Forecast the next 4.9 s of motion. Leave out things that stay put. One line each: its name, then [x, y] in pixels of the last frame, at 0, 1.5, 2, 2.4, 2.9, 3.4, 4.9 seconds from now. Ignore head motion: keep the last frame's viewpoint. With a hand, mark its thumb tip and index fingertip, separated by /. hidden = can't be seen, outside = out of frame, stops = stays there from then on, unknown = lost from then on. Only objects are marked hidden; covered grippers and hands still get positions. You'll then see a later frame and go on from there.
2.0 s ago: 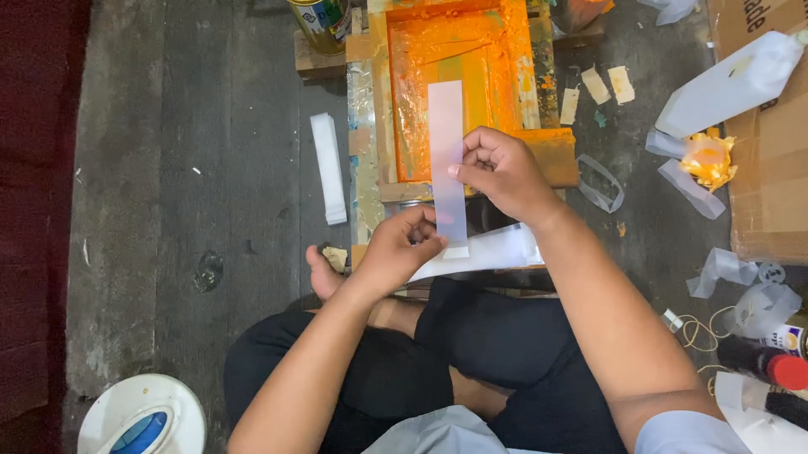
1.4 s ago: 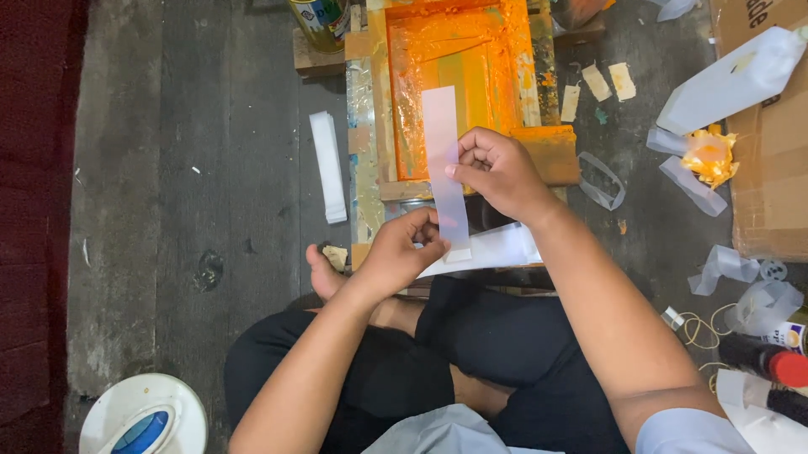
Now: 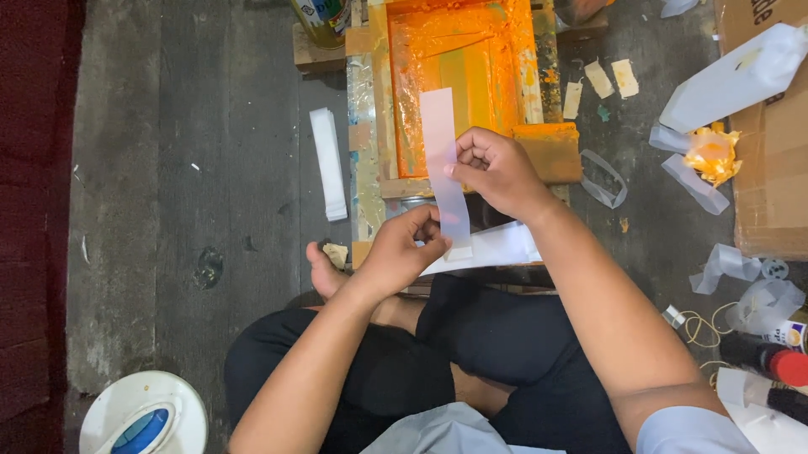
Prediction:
translucent plastic strip: [443, 174] [442, 177] [442, 176] [443, 174] [449, 172] [457, 181] [320, 162]
left hand: [445, 243]/[449, 230] [445, 241]/[449, 229] [445, 241]/[448, 231] [446, 240]/[446, 233] [444, 243]/[450, 232] [443, 251]/[450, 242] [305, 233]/[313, 214]
right hand: [452, 170]/[450, 164] [450, 171]/[449, 166] [451, 170]/[450, 165] [451, 169]/[451, 164] [457, 162]/[459, 157] [467, 147]/[469, 144] [354, 117]/[359, 110]

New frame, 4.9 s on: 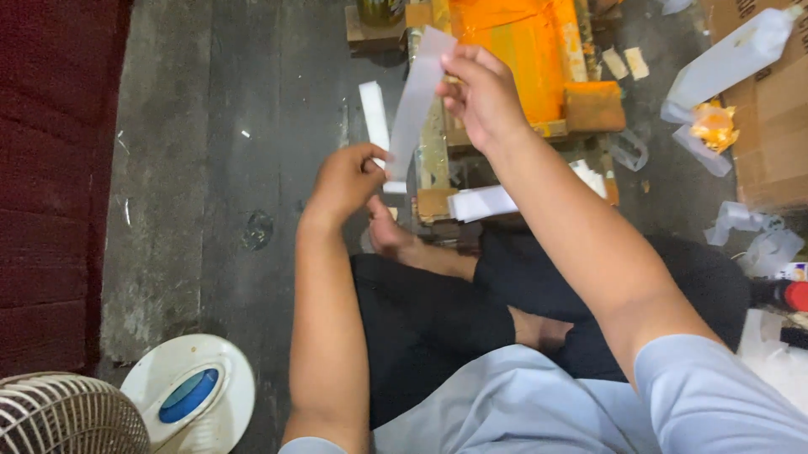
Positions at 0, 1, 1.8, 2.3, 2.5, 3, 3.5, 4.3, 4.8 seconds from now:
translucent plastic strip: [415, 103] [348, 139] [358, 151] [375, 160] stops
stack of white plastic strips: [508, 199] [508, 199] [508, 199] [508, 199] [490, 220] [490, 218] [491, 223] stops
left hand: [381, 178]/[388, 162] [348, 179]/[348, 175] [374, 167]/[353, 163] [464, 218]/[448, 189] [470, 226]/[461, 194] [496, 257]/[496, 210] [496, 252]/[491, 217] [488, 247]/[484, 214] [489, 248]/[484, 217]
right hand: [452, 62]/[454, 58] [340, 124]/[348, 107] [447, 172]/[442, 125] [575, 160]/[580, 124] [560, 189]/[556, 157] [537, 240]/[517, 197] [540, 231]/[524, 207] [540, 229]/[527, 210] [536, 226]/[534, 216]

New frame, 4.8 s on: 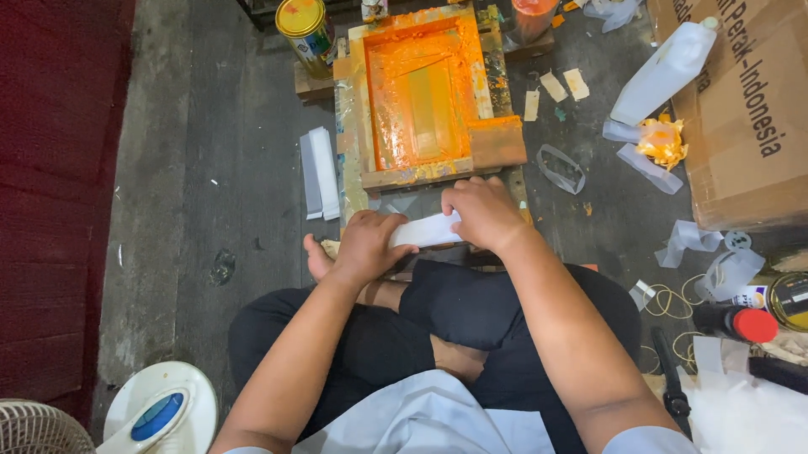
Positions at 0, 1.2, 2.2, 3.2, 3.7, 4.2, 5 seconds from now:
translucent plastic strip: hidden [430, 220] [429, 214] [429, 209] [430, 207] [432, 202] [403, 198]
stack of white plastic strips: [433, 230] [436, 233] [434, 230] [429, 229] [426, 229] [426, 230] [395, 216]
left hand: [412, 251]/[404, 221] [408, 233]/[402, 229] [407, 228]/[398, 229] [411, 233]/[401, 233] [410, 234]/[403, 233] [400, 223]/[401, 216] [363, 193]/[362, 191]
right hand: [456, 227]/[450, 217] [452, 206]/[446, 209] [450, 200]/[446, 198] [445, 206]/[439, 199] [445, 206]/[436, 198] [454, 192]/[449, 186] [445, 206]/[445, 203]

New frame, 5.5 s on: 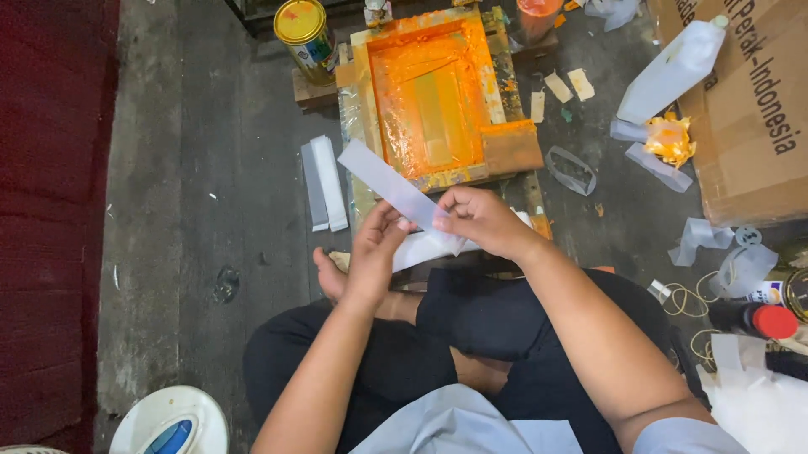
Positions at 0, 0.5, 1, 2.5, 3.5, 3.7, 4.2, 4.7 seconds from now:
translucent plastic strip: [399, 193] [432, 188] [427, 187] [451, 185] [449, 193] stops
left hand: [407, 222]/[400, 194] [418, 229]/[415, 201] [427, 236]/[420, 208] [441, 256]/[439, 230] [442, 261]/[443, 239] [442, 262]/[444, 240] [443, 264]/[445, 246] [445, 264]/[444, 254]
right hand: [441, 222]/[440, 218] [428, 237]/[427, 233] [436, 235]/[433, 218] [460, 195]/[461, 184] [459, 193]/[459, 186] stops

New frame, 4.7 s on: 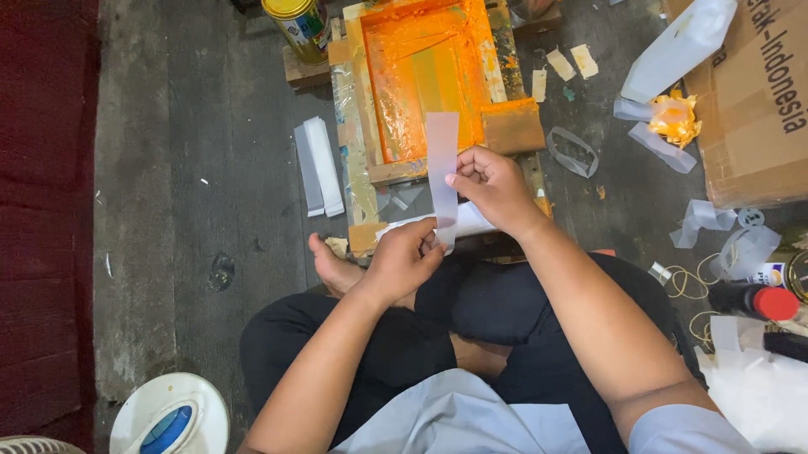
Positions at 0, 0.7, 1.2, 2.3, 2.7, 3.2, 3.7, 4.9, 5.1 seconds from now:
right hand: [453, 180]/[453, 176] [455, 176]/[457, 171] [457, 171]/[459, 168] [460, 166]/[461, 161] [458, 167]/[462, 160] [455, 166]/[462, 160] [453, 167]/[460, 158] [451, 176]/[451, 165] [452, 174]/[451, 165]

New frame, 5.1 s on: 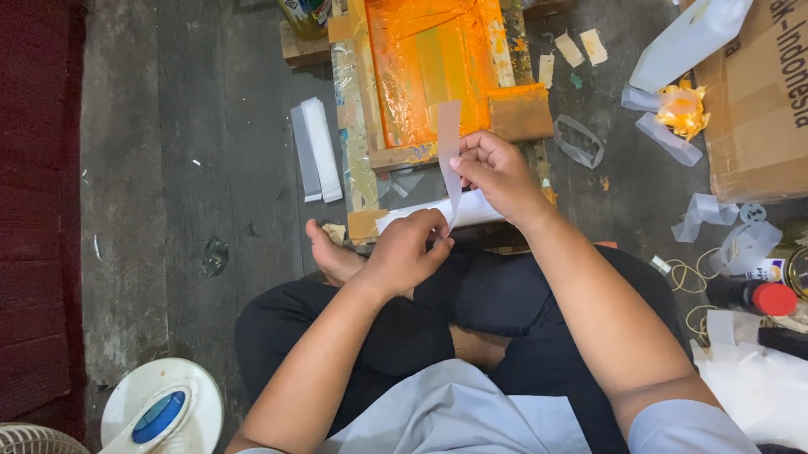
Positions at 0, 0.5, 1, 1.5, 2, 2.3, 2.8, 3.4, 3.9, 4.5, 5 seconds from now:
translucent plastic strip: [451, 170] [464, 172] [474, 176] [479, 174] [471, 168] [449, 166] [461, 165] [462, 172] [459, 175] [454, 177] [439, 192]
left hand: [447, 243]/[440, 239] [446, 240]/[439, 235] [452, 247]/[439, 233] [444, 237]/[442, 224] [441, 230]/[449, 210] [437, 224]/[442, 206] [437, 228]/[445, 210] [421, 235]/[444, 213] [419, 238]/[446, 211] [420, 235]/[446, 208] [412, 234]/[439, 212]
right hand: [455, 161]/[454, 152] [453, 162]/[448, 150] [467, 161]/[444, 144] [476, 154]/[450, 136] [454, 170]/[449, 149] [448, 190]/[442, 177] [463, 160]/[463, 157] [489, 131]/[488, 129] [496, 124]/[497, 116] [502, 124]/[490, 112] [486, 155]/[480, 98]

